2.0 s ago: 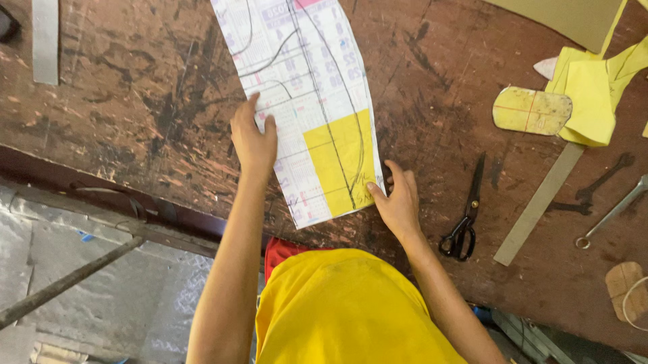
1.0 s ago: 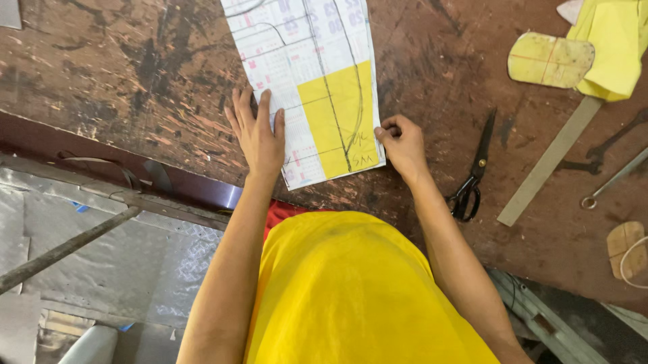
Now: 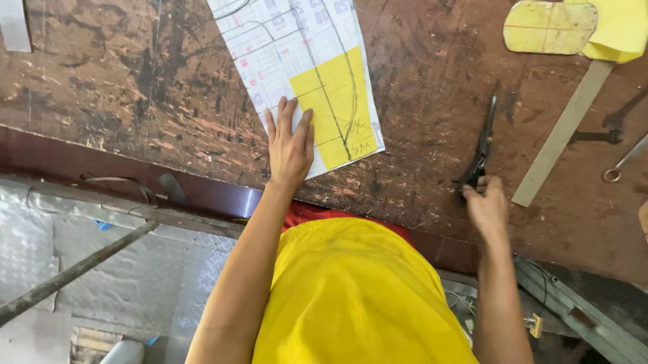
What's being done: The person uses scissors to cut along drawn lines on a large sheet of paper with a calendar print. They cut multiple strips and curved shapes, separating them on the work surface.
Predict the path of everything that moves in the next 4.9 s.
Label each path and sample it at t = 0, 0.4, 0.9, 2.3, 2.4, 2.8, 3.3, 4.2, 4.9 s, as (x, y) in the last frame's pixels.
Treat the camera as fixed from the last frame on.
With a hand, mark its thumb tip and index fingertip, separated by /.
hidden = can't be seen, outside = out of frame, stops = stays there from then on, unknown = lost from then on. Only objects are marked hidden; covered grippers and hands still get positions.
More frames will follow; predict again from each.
black tailor scissors: (481, 157) (409, 204) (384, 212) (487, 235) (485, 225) (397, 218) (386, 218) (377, 205) (376, 206)
left hand: (310, 126)/(310, 107) (312, 128)/(312, 106) (317, 129)/(315, 107) (465, 103)/(473, 95) (462, 88)/(469, 80) (292, 100)/(289, 84) (301, 100)/(292, 81) stops
right hand: (468, 186)/(480, 180) (432, 241)/(414, 237) (404, 251)/(394, 238) (489, 280)/(468, 257) (489, 269)/(466, 247) (417, 259)/(409, 243) (404, 252)/(394, 241) (398, 243)/(386, 231) (397, 246)/(386, 234)

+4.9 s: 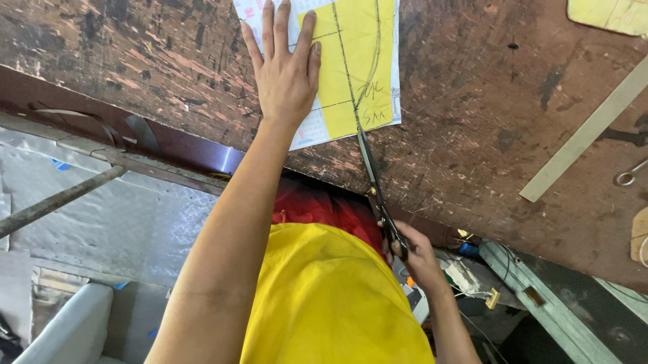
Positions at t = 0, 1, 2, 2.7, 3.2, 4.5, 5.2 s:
black tailor scissors: (378, 194) (368, 171) (363, 141) (360, 117) (355, 99) (354, 61) (351, 36)
left hand: (316, 45)/(309, 16) (315, 45)/(308, 14) (314, 41)/(307, 10) (309, 40)/(301, 6) (306, 37)/(301, 3) (307, 33)/outside (306, 28)/outside
right hand: (391, 243)/(380, 225) (373, 217)/(368, 200) (370, 190)/(365, 173) (367, 168)/(363, 152) (363, 149)/(360, 133) (362, 115)/(359, 103) (354, 91)/(356, 82)

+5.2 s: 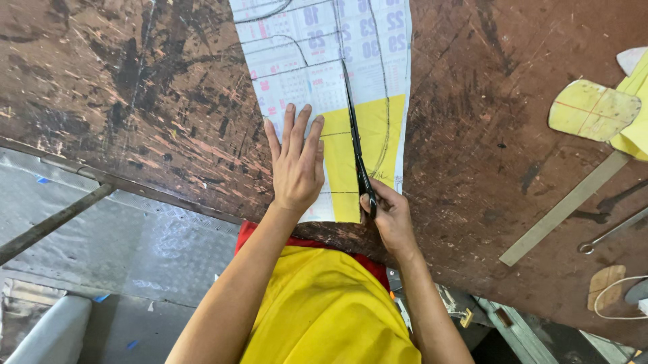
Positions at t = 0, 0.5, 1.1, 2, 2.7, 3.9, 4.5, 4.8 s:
black tailor scissors: (356, 142) (355, 135) (358, 123) (355, 92) (351, 65) (343, 13) outside outside
left hand: (318, 144)/(319, 118) (311, 141)/(322, 113) outside outside outside stops
right hand: (360, 196)/(360, 179) (361, 187)/(360, 170) (362, 177)/(361, 161) (361, 148)/(357, 134) (356, 119)/(354, 106) (344, 69)/(344, 62) (345, 48)/(344, 41) (344, 41)/(343, 36)

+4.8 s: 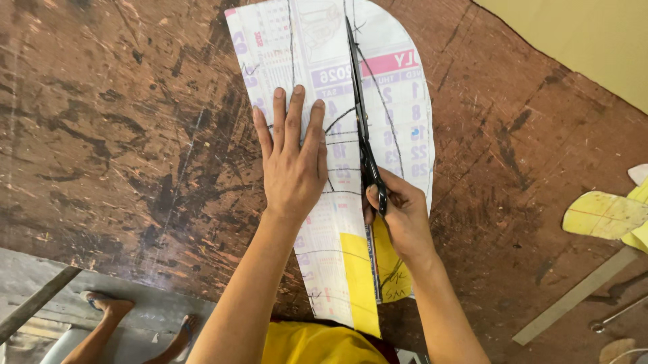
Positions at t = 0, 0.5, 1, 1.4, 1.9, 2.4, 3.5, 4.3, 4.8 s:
large calendar paper pattern: (339, 160) (339, 160) (339, 160) (333, 156) (316, 200) (305, 208) (328, 222) (321, 202) (373, 212)
black tailor scissors: (362, 123) (360, 113) (393, 126) (517, 215) (496, 217) (490, 214) (490, 228) stops
curved paper strip with yellow end: hidden hidden (421, 148) (427, 207) (427, 207) (427, 207) (491, 220) (483, 224) (483, 224)
left hand: (318, 140)/(320, 107) (320, 142)/(320, 105) (320, 140)/(320, 107) (315, 135)/(313, 105) (258, 259)/(252, 242) (265, 255)/(245, 236) (275, 219)/(203, 210) (277, 182)/(236, 161) (314, 158)/(309, 125)
right hand: (367, 193)/(363, 173) (364, 177)/(357, 159) (391, 181)/(385, 167) (485, 250)/(489, 238) (465, 256)/(489, 245) (462, 254)/(484, 244) (519, 185)/(567, 175) (383, 177)/(433, 149) (425, 187)/(448, 150)

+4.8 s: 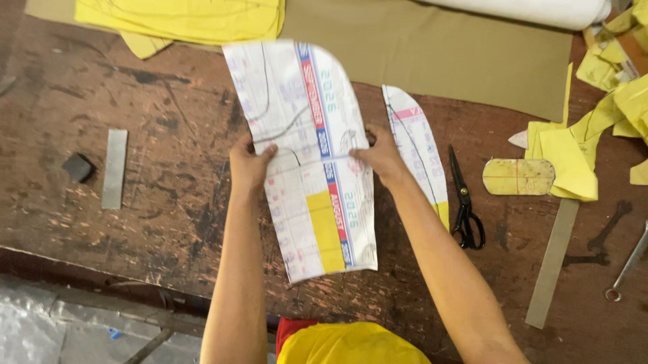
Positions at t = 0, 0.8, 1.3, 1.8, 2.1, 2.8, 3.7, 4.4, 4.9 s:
large calendar paper pattern: (312, 160) (318, 203) (320, 222) (325, 244) (337, 264) stops
black tailor scissors: (464, 200) (464, 200) (464, 200) (464, 200) (464, 200) (455, 211) (386, 363) (378, 347) (377, 344)
left hand: (276, 146)/(269, 131) (275, 244)/(282, 235) (276, 250)/(283, 238) (333, 287)/(335, 265) (336, 291)/(338, 267) (338, 275)/(335, 256) stops
right hand: (350, 152)/(354, 130) (372, 208)/(366, 203) (391, 220)/(389, 194) (361, 283)/(358, 259) (424, 267)/(425, 254) (457, 231)/(468, 218) outside outside outside

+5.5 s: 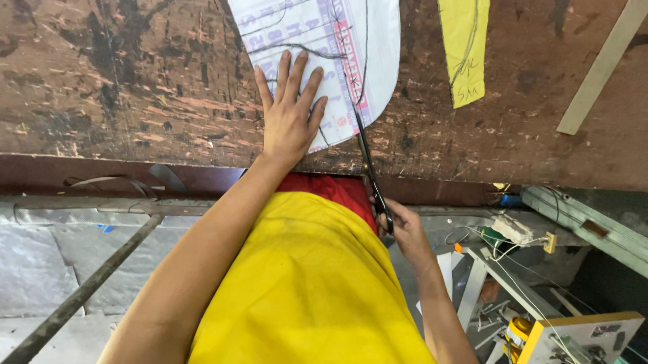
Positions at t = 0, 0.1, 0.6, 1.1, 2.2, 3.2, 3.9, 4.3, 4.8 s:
black tailor scissors: (371, 172) (370, 166) (366, 151) (360, 130) (354, 96) (343, 56) (332, 20) outside outside
left hand: (324, 96)/(319, 68) (323, 98)/(318, 69) (322, 96)/(316, 65) (313, 95)/(312, 67) (316, 93)/(313, 62) (313, 85)/(311, 57) (312, 82)/(310, 52) stops
right hand: (378, 215)/(373, 198) (379, 213)/(372, 196) (374, 200)/(369, 181) (371, 186)/(366, 169) (365, 155)/(359, 142) (358, 119)/(354, 110) (350, 92)/(349, 86) (345, 79)/(344, 74) (339, 54)/(336, 51)

